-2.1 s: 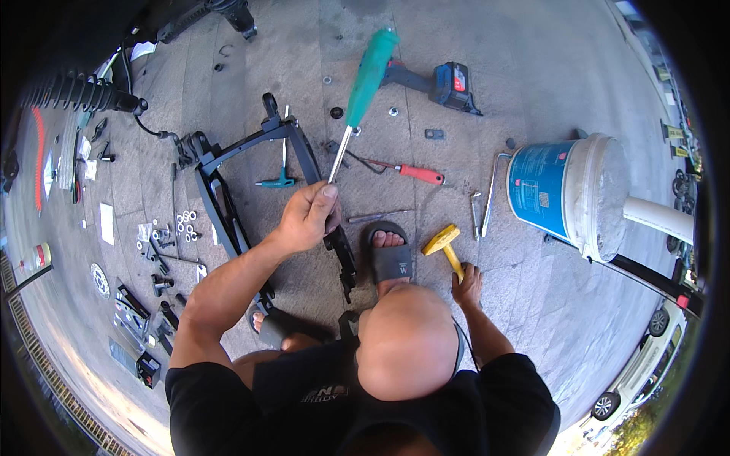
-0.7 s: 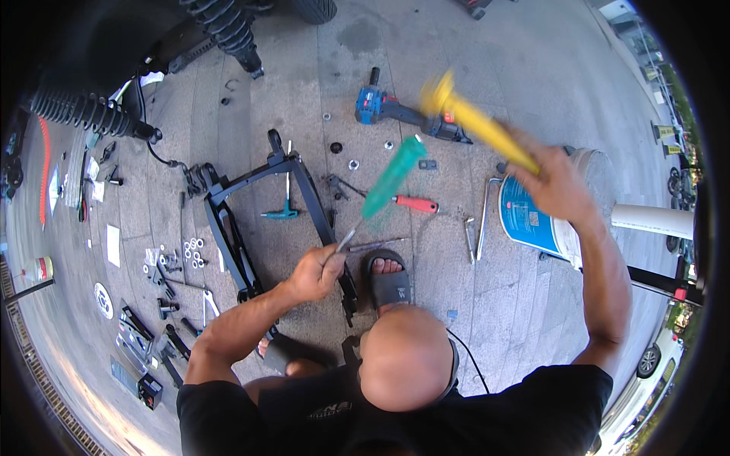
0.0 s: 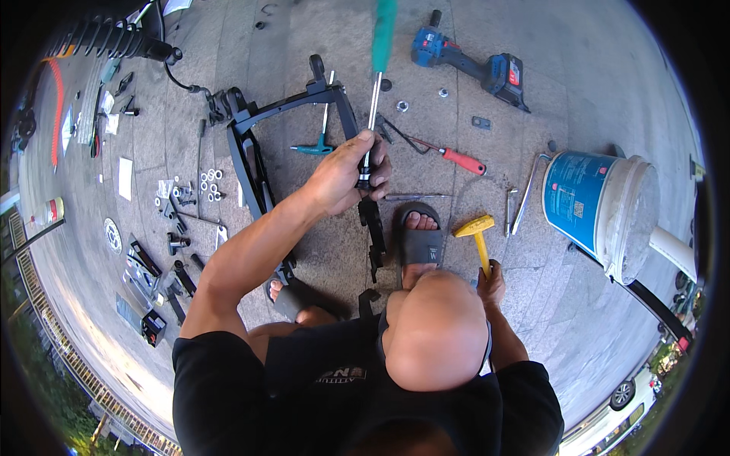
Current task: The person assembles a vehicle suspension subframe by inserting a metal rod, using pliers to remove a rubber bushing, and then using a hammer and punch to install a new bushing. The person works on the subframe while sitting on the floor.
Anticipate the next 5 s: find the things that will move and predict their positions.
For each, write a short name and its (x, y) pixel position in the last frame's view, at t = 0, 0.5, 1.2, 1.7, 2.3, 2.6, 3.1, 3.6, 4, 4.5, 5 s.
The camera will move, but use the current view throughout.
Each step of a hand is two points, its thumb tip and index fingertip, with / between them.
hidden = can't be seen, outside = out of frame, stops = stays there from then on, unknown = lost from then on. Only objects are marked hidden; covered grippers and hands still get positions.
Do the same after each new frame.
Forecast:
green-handled screwdriver: (380, 63) (473, 130) (480, 216) (483, 217) (465, 188) (466, 160) (433, 112) (419, 102) (356, 48) (467, 115) (506, 165)
yellow hammer: (481, 249) (493, 261) (493, 261) (493, 261) (478, 246) (480, 239) (681, 303) (560, 196) (490, 246) (491, 267) (491, 267)
black bushing with metal sleeve: (364, 180) (365, 182) (366, 184) (368, 177) hidden hidden hidden hidden (348, 151) (357, 169) (366, 188)
left hand: (366, 128)/(374, 160) (402, 190)/(391, 194) (390, 193)/(389, 160) (396, 191)/(389, 154) (375, 180)/(374, 169) (375, 161)/(370, 154) (352, 141)/(347, 134) (355, 140)/(350, 135) (352, 111)/(359, 125) (417, 179)/(415, 180) (385, 212)/(386, 180)
right hand: (481, 272)/(489, 263) (533, 113)/(506, 82) (507, 278)/(547, 213) (498, 274)/(533, 230) (469, 256)/(485, 243) (481, 264)/(488, 260) (653, 300)/(627, 274) (558, 249)/(567, 236) (488, 269)/(495, 270) (507, 163)/(499, 133) (560, 176)/(546, 131)

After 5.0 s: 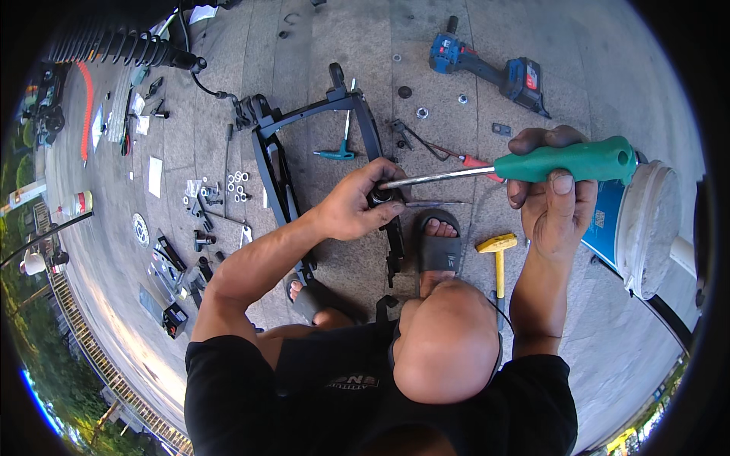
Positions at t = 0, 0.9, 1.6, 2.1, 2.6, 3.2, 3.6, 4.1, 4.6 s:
green-handled screwdriver: (513, 168) (500, 226) (476, 123) (454, 128) (436, 136) (389, 60) (458, 96) (542, 162) (530, 169)
yellow hammer: (500, 269) (500, 269) (498, 268) (558, 181) (632, 191) (501, 247) (494, 259) stops
black bushing with metal sleeve: (380, 192) (378, 196) (352, 160) (338, 157) (329, 171) (367, 158) (412, 186) (419, 187) (450, 186)
left hand: (398, 215)/(399, 184) (415, 215)/(404, 183) (377, 160)/(375, 147) (356, 159)/(356, 151) (347, 171)/(345, 162) (372, 125)/(380, 134) (426, 157)/(427, 164) (424, 174)/(429, 165) (450, 171)/(451, 164)
right hand: (564, 175)/(549, 129) (536, 256)/(551, 204) (492, 295)/(504, 286) (560, 222)/(545, 229) (614, 220)/(589, 223) (501, 274)/(509, 274) (486, 220)/(494, 200) (533, 165)/(528, 171) (470, 193)/(478, 177)

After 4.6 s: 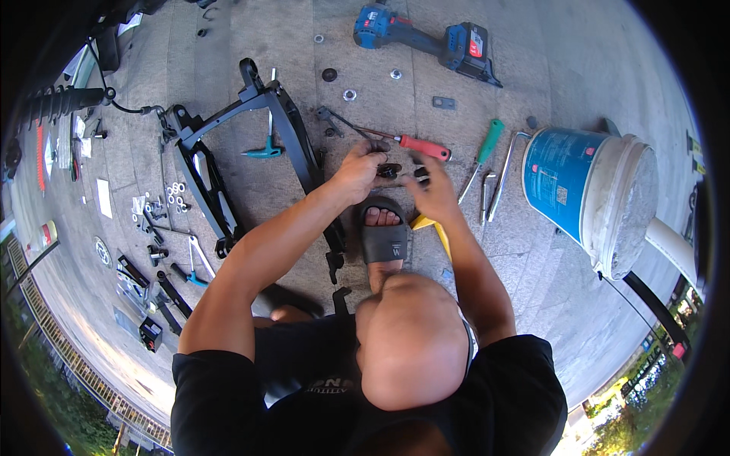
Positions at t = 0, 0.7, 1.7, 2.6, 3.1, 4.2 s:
black bushing with metal sleeve: (388, 171) (215, 152) (190, 111) (189, 120) (166, 120) (176, 121)
black rubber bushing: (421, 174) (371, 139) (297, 64) (299, 65) (195, 95) (215, 68)
left hand: (385, 154)/(388, 146) (208, 149)/(213, 140) (182, 106)/(185, 101) (183, 108)/(188, 103) (155, 124)/(164, 113) (175, 119)/(178, 113)
right hand: (411, 176)/(420, 156) (366, 156)/(362, 140) (284, 68)/(295, 61) (289, 66)/(298, 64) (191, 110)/(188, 92) (199, 73)/(216, 60)

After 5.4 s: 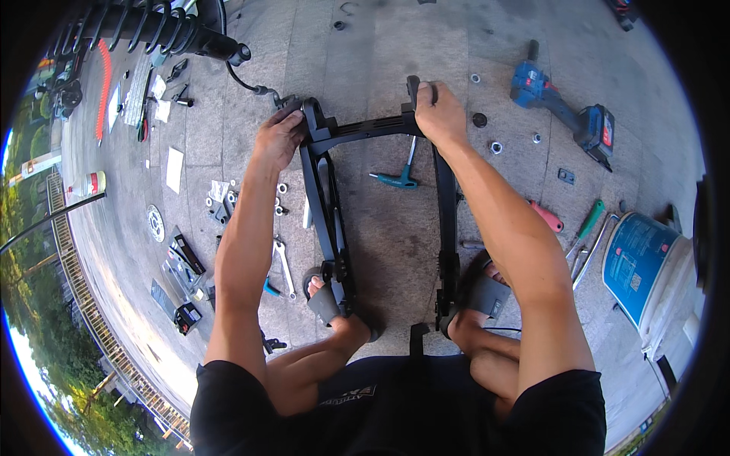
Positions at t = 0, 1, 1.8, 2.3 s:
black bushing with metal sleeve: (297, 121) (299, 122) (310, 118) (324, 118)
black rubber bushing: (429, 93) (429, 94) (440, 92) (454, 91)
left hand: (298, 113)/(301, 106) (297, 106)/(299, 103) (304, 109)/(306, 103) (320, 106)/(324, 106)
right hand: (422, 84)/(425, 92) (423, 84)/(425, 92) (432, 83)/(435, 86) (444, 81)/(447, 83)

